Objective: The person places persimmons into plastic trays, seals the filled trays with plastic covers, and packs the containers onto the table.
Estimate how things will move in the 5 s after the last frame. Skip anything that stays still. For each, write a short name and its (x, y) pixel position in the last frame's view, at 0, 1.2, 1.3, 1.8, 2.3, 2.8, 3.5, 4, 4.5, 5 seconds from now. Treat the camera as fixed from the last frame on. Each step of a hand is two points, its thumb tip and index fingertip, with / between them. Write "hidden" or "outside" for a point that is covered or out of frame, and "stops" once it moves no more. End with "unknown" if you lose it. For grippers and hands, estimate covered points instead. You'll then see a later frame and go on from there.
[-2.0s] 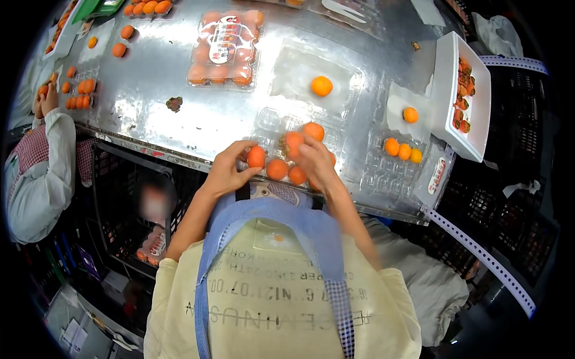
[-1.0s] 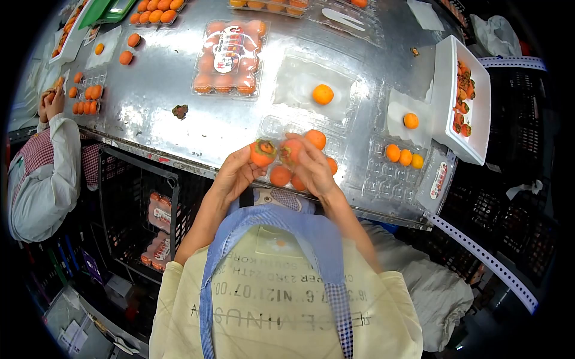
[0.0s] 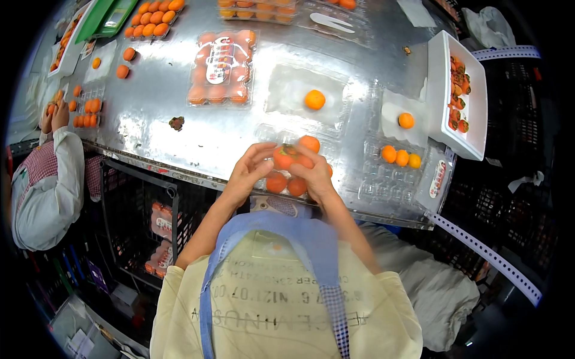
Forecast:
red-orange persimmon: (276, 182) (276, 182) (276, 182) (276, 185) (309, 179) (295, 184) (296, 172) (300, 171) (294, 173) (294, 173)
left hand: (273, 165)/(274, 146) (255, 161)/(257, 155) (254, 164)/(257, 158) (251, 170)/(253, 164) (253, 169)/(255, 163) (295, 203)/(300, 173) (289, 185)/(285, 169) (292, 182)/(292, 170) (281, 169)/(282, 167) (279, 169)/(282, 168)
right hand: (288, 166)/(285, 148) (309, 167)/(311, 164) (289, 181)/(295, 174) (277, 192)/(280, 176) (325, 170)/(300, 167) (315, 169)/(288, 169) (302, 175)/(298, 158) (300, 179)/(305, 160) (297, 175)/(297, 159) (299, 174)/(296, 157)

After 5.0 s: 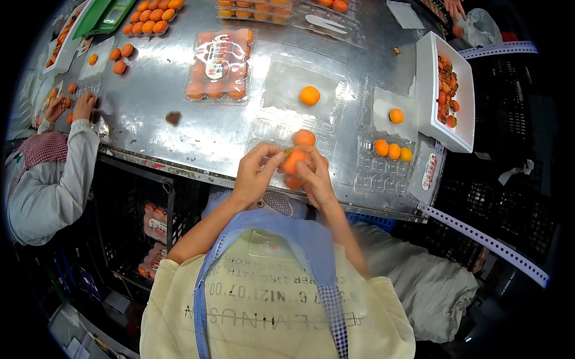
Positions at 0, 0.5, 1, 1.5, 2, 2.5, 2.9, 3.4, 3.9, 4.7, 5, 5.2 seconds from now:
red-orange persimmon: (294, 162) (290, 160) (288, 157) (296, 154) (289, 159) (303, 156) (325, 158) (366, 156) (377, 143) (368, 145) stops
left hand: (280, 156)/(283, 156) (286, 161)/(293, 149) (286, 170)/(285, 143) (288, 175)/(286, 139) (292, 176)/(288, 143) (287, 169)/(287, 136) (275, 160)/(277, 145) (275, 155)/(275, 147) (273, 156)/(275, 150) stops
right hand: (299, 161)/(295, 147) (285, 178)/(300, 141) (287, 169)/(296, 142) (292, 171)/(306, 142) (295, 173)/(303, 148) (313, 156)/(304, 139) (340, 146)/(321, 147) (362, 161)/(368, 146) (371, 149)/(385, 135) (370, 155)/(373, 137) (369, 156)/(373, 137) (364, 156)/(371, 137)

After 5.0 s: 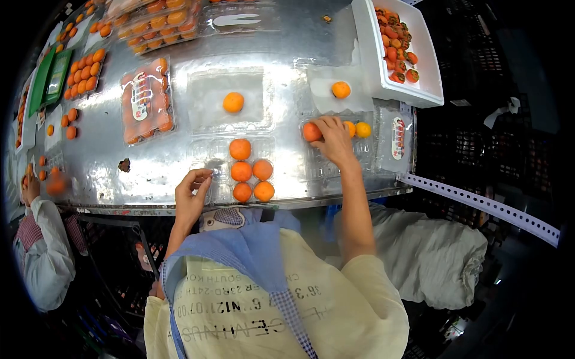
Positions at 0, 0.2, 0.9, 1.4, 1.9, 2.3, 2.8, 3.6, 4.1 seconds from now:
orange persimmon: (240, 149) (240, 149) (240, 149) (239, 150) (237, 156) (230, 161) (227, 161) (415, 71) hidden
pale orange persimmon: (262, 170) (262, 170) (353, 104) hidden hidden hidden hidden hidden hidden
left hand: (209, 181)/(210, 173) (209, 182)/(210, 174) (209, 185)/(211, 177) (209, 182)/(211, 175) (224, 178)/(210, 147) (225, 180)/(212, 150) (225, 179)/(208, 151) (248, 196)/(243, 180) (249, 203)/(247, 187)
right hand: (316, 144)/(314, 123) (305, 148)/(305, 127) (348, 110)/(351, 100) (240, 160)/(238, 139) (240, 150)/(230, 145) (234, 160)/(225, 154) (239, 157)/(227, 156) (410, 68)/(418, 68) (283, 169)/(278, 156)

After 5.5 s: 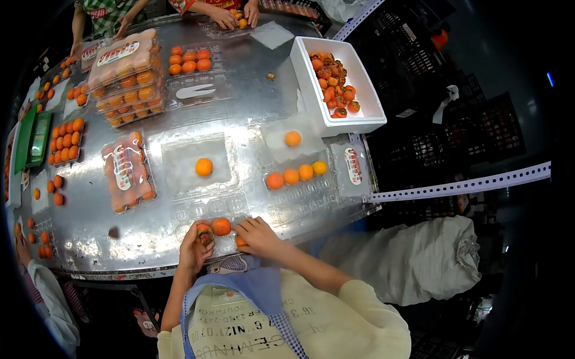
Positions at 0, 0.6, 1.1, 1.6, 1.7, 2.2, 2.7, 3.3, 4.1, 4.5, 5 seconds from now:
red-orange persimmon: (221, 226) (221, 226) (223, 221) (226, 217) (227, 216) (226, 217) (216, 228) (223, 220) (323, 92) hidden hidden
red-orange persimmon: (205, 234) (190, 238) (194, 237) (199, 234) (199, 231) (204, 235) (204, 239) (204, 232) (207, 217) (202, 222) (210, 216)
left hand: (193, 225)/(208, 224) (180, 227)/(194, 226) (185, 226)/(195, 223) (190, 224)/(203, 219) (188, 223)/(202, 215) (193, 224)/(208, 219) (208, 235)/(216, 224) (220, 235)/(207, 209) (201, 220)/(209, 209) (186, 224)/(207, 212) (194, 218)/(214, 216)
right hand: (242, 249)/(235, 228) (226, 237)/(221, 216) (221, 231)/(220, 211) (228, 213)/(216, 210) (229, 212)/(217, 210) (221, 234)/(220, 206) (217, 243)/(210, 215) (221, 229)/(219, 211) (316, 98)/(316, 93) (208, 234)/(195, 210) (213, 225)/(206, 209)

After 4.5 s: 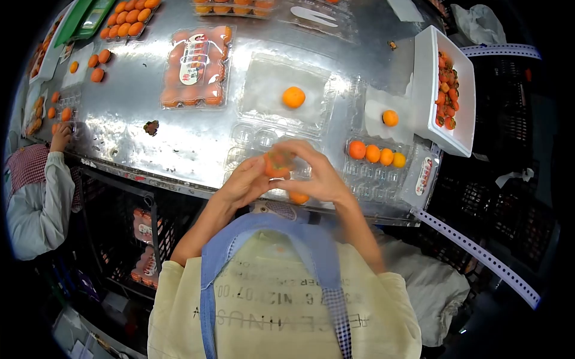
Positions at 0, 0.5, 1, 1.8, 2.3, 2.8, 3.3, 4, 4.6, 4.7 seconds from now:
red-orange persimmon: (277, 163) (288, 159) (278, 150) (412, 121) hidden hidden hidden hidden hidden hidden
yellow-orange persimmon: (293, 97) (293, 97) (293, 97) (293, 97) (293, 97) (319, 103) (322, 136) (400, 179) stops
clear clamshell tray with paper liner: (281, 125) (281, 125) (281, 125) (281, 125) (281, 125) (281, 125) (283, 127) (265, 127) (265, 132) (267, 132)
left hand: (258, 158)/(285, 153) (271, 155)/(292, 161) (279, 164)/(271, 140) (235, 152)/(224, 134) (236, 155)/(229, 134) (239, 157)/(230, 136) (279, 114)/(261, 82) (243, 116)/(233, 111) (239, 121)/(229, 118) (241, 122)/(230, 118)
right hand: (280, 182)/(278, 146) (291, 173)/(284, 148) (292, 161)/(287, 142) (426, 126)/(412, 114) (339, 90)/(342, 80) (314, 111)/(322, 94) (319, 149)/(318, 123) (396, 185)/(408, 174) (381, 188)/(388, 173) (347, 194)/(353, 178)

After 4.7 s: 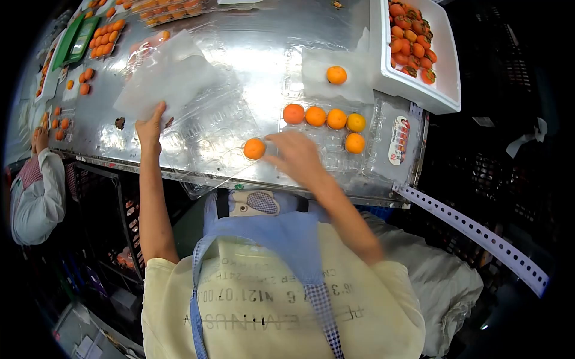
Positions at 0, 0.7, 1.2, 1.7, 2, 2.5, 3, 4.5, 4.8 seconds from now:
orange persimmon: (254, 148) (347, 153) (353, 165) (354, 164) (354, 164) (354, 164) (354, 164) hidden hidden
clear clamshell tray with paper liner: (198, 109) (201, 126) (200, 139) (313, 127) (326, 134) (406, 149) (399, 143) hidden hidden
left hand: (163, 102)/(160, 102) (166, 117)/(164, 115) (167, 125)/(166, 116) (265, 136)/(287, 121) (289, 160)/(314, 138) (331, 176)/(348, 134) (257, 156)/(264, 145) (148, 218)/(153, 226) (142, 221)/(148, 228)
right hand: (270, 158)/(271, 139) (347, 164)/(354, 143) (349, 164)/(358, 148) (363, 143)/(333, 126) (361, 150)/(356, 129) (429, 163)/(426, 150) (424, 145)/(432, 143) (204, 63)/(206, 57) (187, 86)/(189, 80)

